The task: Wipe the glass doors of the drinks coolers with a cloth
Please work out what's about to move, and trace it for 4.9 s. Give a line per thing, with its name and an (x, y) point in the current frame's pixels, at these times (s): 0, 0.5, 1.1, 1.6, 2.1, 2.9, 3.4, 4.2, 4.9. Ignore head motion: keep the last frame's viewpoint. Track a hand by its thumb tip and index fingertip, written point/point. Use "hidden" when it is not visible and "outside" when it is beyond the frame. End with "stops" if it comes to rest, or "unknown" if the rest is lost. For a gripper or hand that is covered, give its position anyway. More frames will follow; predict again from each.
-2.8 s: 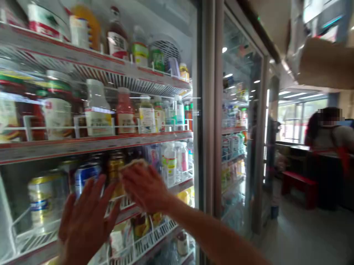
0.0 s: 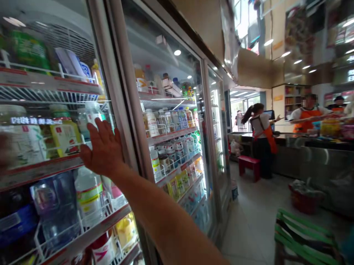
small beige cloth: hidden hidden hidden outside outside outside outside outside (55, 101)
right hand: (79, 146)/(89, 124) (80, 153)/(80, 134) outside outside outside outside outside outside (37, 129)/(41, 110)

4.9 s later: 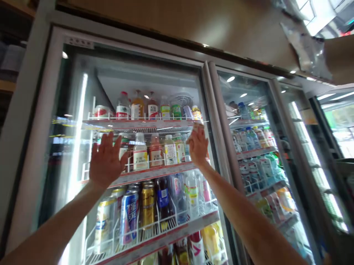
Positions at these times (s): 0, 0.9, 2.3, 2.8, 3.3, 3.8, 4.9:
small beige cloth: (197, 130) (160, 143) (177, 126) (181, 135) (150, 142) (90, 125) (119, 127)
left hand: (127, 152)/(120, 136) (126, 152)/(121, 136) (126, 154)/(121, 138) (126, 154)/(122, 138) (134, 153)/(137, 139) (113, 136)/(114, 126) (140, 137)/(137, 126)
right hand: (191, 143)/(190, 134) (174, 148)/(168, 139) (168, 141)/(165, 130) (184, 143)/(180, 134) (153, 158)/(150, 141) (177, 152)/(178, 139) (196, 155)/(198, 143)

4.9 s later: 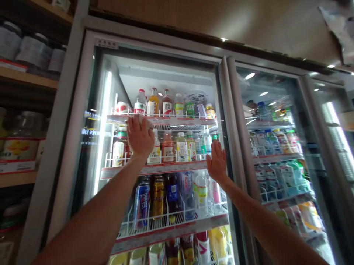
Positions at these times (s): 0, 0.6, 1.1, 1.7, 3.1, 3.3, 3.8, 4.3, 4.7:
small beige cloth: (139, 121) hidden hidden (173, 191) (131, 219) (191, 217) (172, 207) (175, 192) (171, 172)
left hand: (157, 132)/(154, 121) (214, 167)/(217, 157) (203, 184)/(207, 172) (172, 207)/(177, 193) (152, 225)/(151, 211) (193, 234)/(199, 220) (176, 224)/(181, 209) (171, 205)/(178, 192) (162, 180)/(164, 168)
right hand: (209, 154)/(213, 142) (222, 159)/(224, 145) (220, 177)/(222, 162) (196, 197)/(196, 182) (219, 220)/(216, 203) (210, 225)/(206, 207) (197, 229)/(191, 210) (195, 215)/(190, 196) (196, 201)/(190, 184)

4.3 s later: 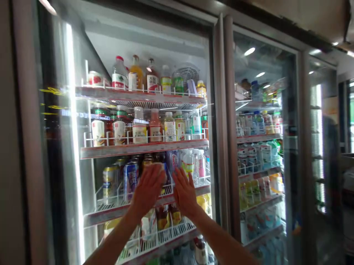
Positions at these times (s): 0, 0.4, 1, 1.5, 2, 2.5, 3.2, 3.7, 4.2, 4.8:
small beige cloth: (158, 170) (154, 152) (151, 128) (197, 111) (182, 94) (149, 101) (205, 122) (204, 159) (183, 182) (179, 135)
left hand: (155, 181)/(161, 170) (144, 159)/(146, 148) (152, 146)/(146, 123) (128, 145)/(117, 123) (128, 144)/(114, 122) (124, 143)/(115, 122) (135, 149)/(128, 131) (156, 181)/(151, 166) (153, 188)/(152, 173) (133, 187)/(133, 174)
right hand: (177, 188)/(172, 173) (178, 177)/(174, 163) (149, 146)/(149, 133) (190, 122)/(189, 110) (179, 107)/(177, 94) (160, 115)/(152, 104) (202, 143)/(199, 132) (205, 172)/(202, 161) (187, 188)/(178, 180) (179, 158)/(173, 147)

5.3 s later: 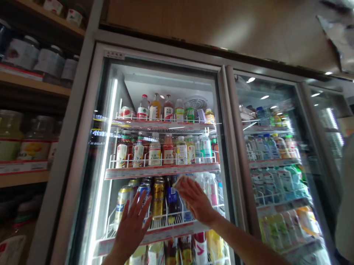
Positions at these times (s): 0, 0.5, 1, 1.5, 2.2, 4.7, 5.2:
small beige cloth: (180, 183) (194, 167) (211, 143) (196, 147) (188, 124) hidden hidden
left hand: (148, 214)/(150, 199) (148, 215)/(151, 199) (152, 209)/(153, 193) (152, 180)/(152, 166) (152, 176)/(152, 162) unknown
right hand: (188, 191)/(179, 184) (196, 181)/(187, 172) (207, 157)/(204, 146) (200, 157)/(194, 149) (189, 135)/(187, 124) unknown

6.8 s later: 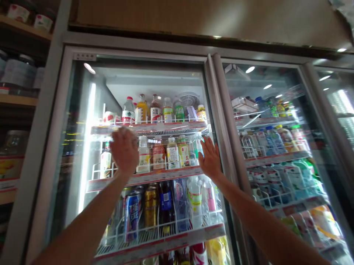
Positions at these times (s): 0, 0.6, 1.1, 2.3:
small beige cloth: (123, 136) hidden hidden (140, 258)
left hand: (140, 142)/(136, 131) (208, 193)/(216, 183) (200, 235)/(212, 225) (130, 263)/(145, 251)
right hand: (200, 153)/(200, 140) (213, 157)/(209, 144) (211, 189)/(204, 176) (174, 241)/(164, 229)

